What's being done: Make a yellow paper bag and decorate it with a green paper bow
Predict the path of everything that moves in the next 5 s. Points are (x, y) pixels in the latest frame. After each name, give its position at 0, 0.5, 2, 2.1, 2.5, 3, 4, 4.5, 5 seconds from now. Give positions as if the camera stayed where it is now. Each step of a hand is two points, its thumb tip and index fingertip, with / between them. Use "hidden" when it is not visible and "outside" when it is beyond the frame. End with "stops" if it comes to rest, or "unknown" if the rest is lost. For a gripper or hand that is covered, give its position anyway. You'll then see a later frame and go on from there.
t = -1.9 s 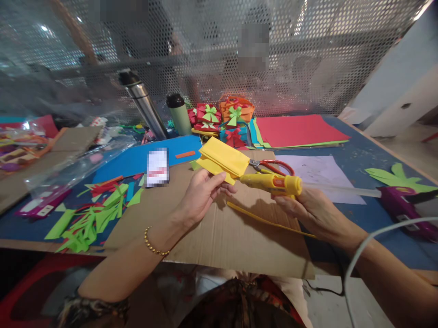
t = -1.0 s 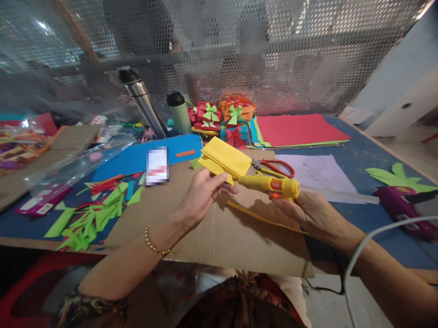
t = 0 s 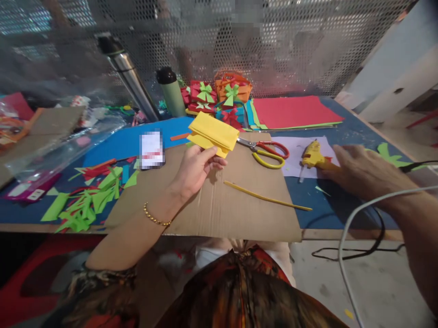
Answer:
yellow paper bag: (214, 134) (203, 129) (215, 137) (216, 137) (218, 138) (223, 140) (224, 140) stops
long yellow paper strip: (267, 199) (234, 190) (256, 147) (288, 184) (286, 190) (283, 194) (282, 197) (282, 202) (282, 203)
left hand: (219, 148)/(219, 146) (214, 142)/(210, 141) (221, 150)/(221, 148) (222, 150)/(221, 149) (225, 152)/(223, 151) (229, 154)/(227, 154) (238, 160)/(232, 158) stops
right hand: (317, 165)/(328, 158) (242, 190)/(244, 195) (253, 155)/(254, 164) (250, 159)/(256, 165) (241, 168)/(255, 175) (236, 171)/(251, 178) (236, 172)/(250, 182) (235, 175)/(248, 185) (236, 176)/(249, 186)

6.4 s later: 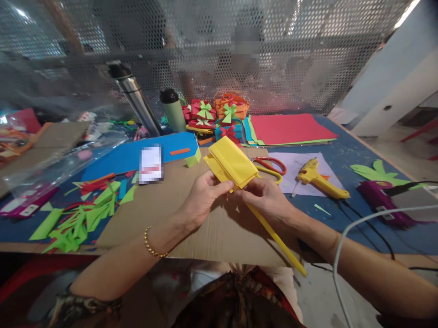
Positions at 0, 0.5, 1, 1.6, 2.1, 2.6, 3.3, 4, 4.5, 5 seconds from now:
yellow paper bag: (231, 163) (233, 163) (233, 165) (233, 165) (233, 167) (229, 170) (223, 169) (224, 167) (238, 165) (232, 210)
long yellow paper strip: (272, 232) (283, 231) (284, 230) (283, 230) (285, 231) (285, 234) (287, 230) (286, 236) (322, 191) (268, 147)
left hand: (240, 182)/(234, 174) (233, 180)/(229, 184) (230, 181)/(227, 187) (238, 177)/(231, 184) (246, 187)/(239, 189) (241, 192)/(238, 188) (237, 189)/(233, 186) (241, 187)/(234, 181) (219, 167)/(217, 172) (243, 194)/(232, 195)
right hand: (232, 194)/(235, 196) (237, 188)/(237, 192) (238, 191)/(245, 194) (237, 190)/(245, 194) (240, 194)/(239, 195) (235, 199)/(242, 202) (239, 196)/(246, 205) (242, 185)/(229, 176) (254, 160)/(248, 166) (240, 198)/(247, 199)

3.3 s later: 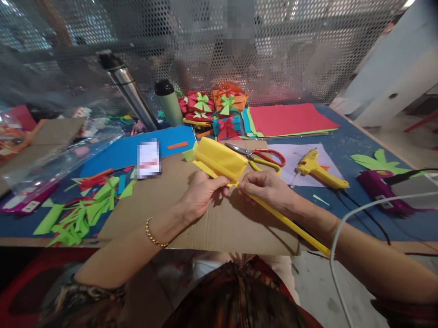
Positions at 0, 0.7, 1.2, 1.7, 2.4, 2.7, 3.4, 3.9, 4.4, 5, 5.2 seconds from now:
yellow paper bag: (220, 161) (221, 159) (236, 157) (229, 201) (248, 202) (252, 208) (250, 213) (249, 213) (247, 214) (242, 213) (240, 210)
long yellow paper strip: (284, 220) (283, 225) (320, 181) (265, 137) (230, 144) (244, 141) (250, 142) (249, 144) (248, 144) (251, 143) (252, 142)
left hand: (235, 181)/(231, 178) (238, 178)/(231, 173) (216, 159)/(214, 164) (240, 185)/(230, 187) (245, 181)/(239, 184) (254, 189)/(242, 193) (252, 186)/(239, 198) (251, 186)/(237, 198) (250, 188)/(238, 195) (248, 185)/(236, 190) (247, 186)/(235, 190)
right hand: (236, 188)/(244, 197) (240, 177)/(226, 168) (252, 151)/(246, 158) (236, 189)/(245, 191) (235, 181)/(240, 174) (239, 172)/(249, 179) (236, 177)/(252, 182) (235, 177)/(253, 182) (235, 179)/(249, 182) (234, 175)/(248, 182) (235, 174)/(249, 182)

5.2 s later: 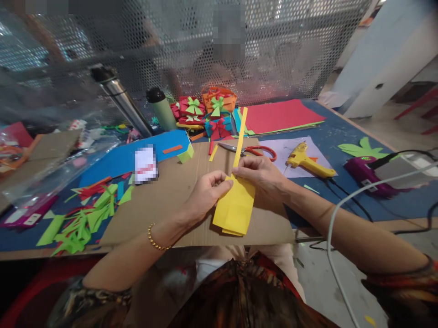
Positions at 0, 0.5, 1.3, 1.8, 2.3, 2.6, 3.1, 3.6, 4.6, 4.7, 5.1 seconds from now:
yellow paper bag: (235, 205) (233, 211) (229, 208) (217, 181) (223, 181) (234, 183) (234, 200) (233, 203) (222, 194) (223, 195) (222, 191)
yellow hot glue gun: (305, 160) (305, 160) (305, 160) (305, 160) (305, 160) (305, 160) (305, 160) (305, 160) (299, 155) (298, 157) (306, 143)
long yellow paper strip: (240, 140) (260, 136) (271, 158) (223, 200) (234, 198) (254, 163) (248, 165) (247, 163) (231, 155) (232, 155) (229, 153)
left hand: (239, 181)/(230, 187) (236, 187)/(226, 191) (231, 180)/(223, 185) (206, 165)/(202, 170) (213, 164)/(209, 176) (223, 168)/(218, 170) (229, 180)/(228, 187) (229, 182)/(229, 194) (229, 171)/(221, 181) (228, 171)/(221, 182) (221, 170)/(219, 179)
right hand: (227, 171)/(242, 178) (247, 139)/(253, 148) (245, 164)/(245, 168) (224, 226)/(214, 214) (237, 195)/(222, 196) (237, 166)/(238, 169) (232, 176)/(232, 175) (233, 166)/(244, 182) (299, 162)/(307, 166) (298, 167)/(305, 169) (299, 148)/(305, 156)

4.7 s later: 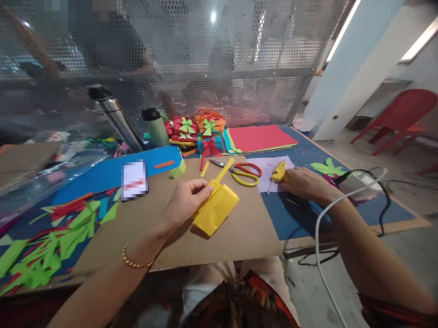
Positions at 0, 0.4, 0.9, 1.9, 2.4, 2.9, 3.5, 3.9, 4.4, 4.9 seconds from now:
yellow hot glue gun: (280, 173) (284, 162) (257, 164) (246, 181) (246, 182) (246, 182) (248, 181) (246, 182) (246, 183) (276, 149)
left hand: (220, 186)/(213, 196) (214, 185)/(212, 194) (212, 183)/(209, 195) (214, 187)/(214, 199) (214, 189)/(214, 200) (213, 187)/(215, 200) (214, 188)/(215, 200) (213, 188)/(215, 201) (214, 188)/(215, 201) (212, 185)/(212, 198)
right hand: (281, 182)/(287, 184) (280, 166)/(285, 173) (256, 173)/(261, 184) (247, 191)/(247, 196) (247, 193)/(239, 193) (248, 192)/(240, 193) (250, 189)/(244, 193) (249, 192)/(244, 196) (249, 193)/(246, 196) (273, 159)/(277, 166)

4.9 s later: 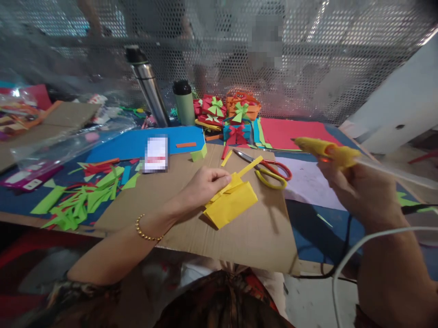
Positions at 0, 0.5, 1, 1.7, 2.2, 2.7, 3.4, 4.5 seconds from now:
yellow paper bag: (231, 202) (232, 207) (236, 211) (236, 211) (234, 207) stops
yellow hot glue gun: (328, 152) (322, 185) stops
long yellow paper strip: (248, 168) (253, 167) (257, 175) (255, 188) (249, 188) (243, 184) (238, 184) (236, 187)
left hand: (234, 178)/(230, 191) (240, 182)/(232, 192) (247, 184)/(242, 188) (245, 190)/(237, 192) (234, 198)/(247, 184) (229, 191)/(244, 182) (231, 191)/(244, 180) (232, 193)/(247, 183)
right hand: (315, 164)/(315, 173) (313, 172)/(314, 173) (254, 169)/(250, 174) (267, 186)/(261, 190) (259, 182)/(258, 187) (259, 180)/(257, 187) (245, 184)/(253, 187) (247, 187)/(251, 191)

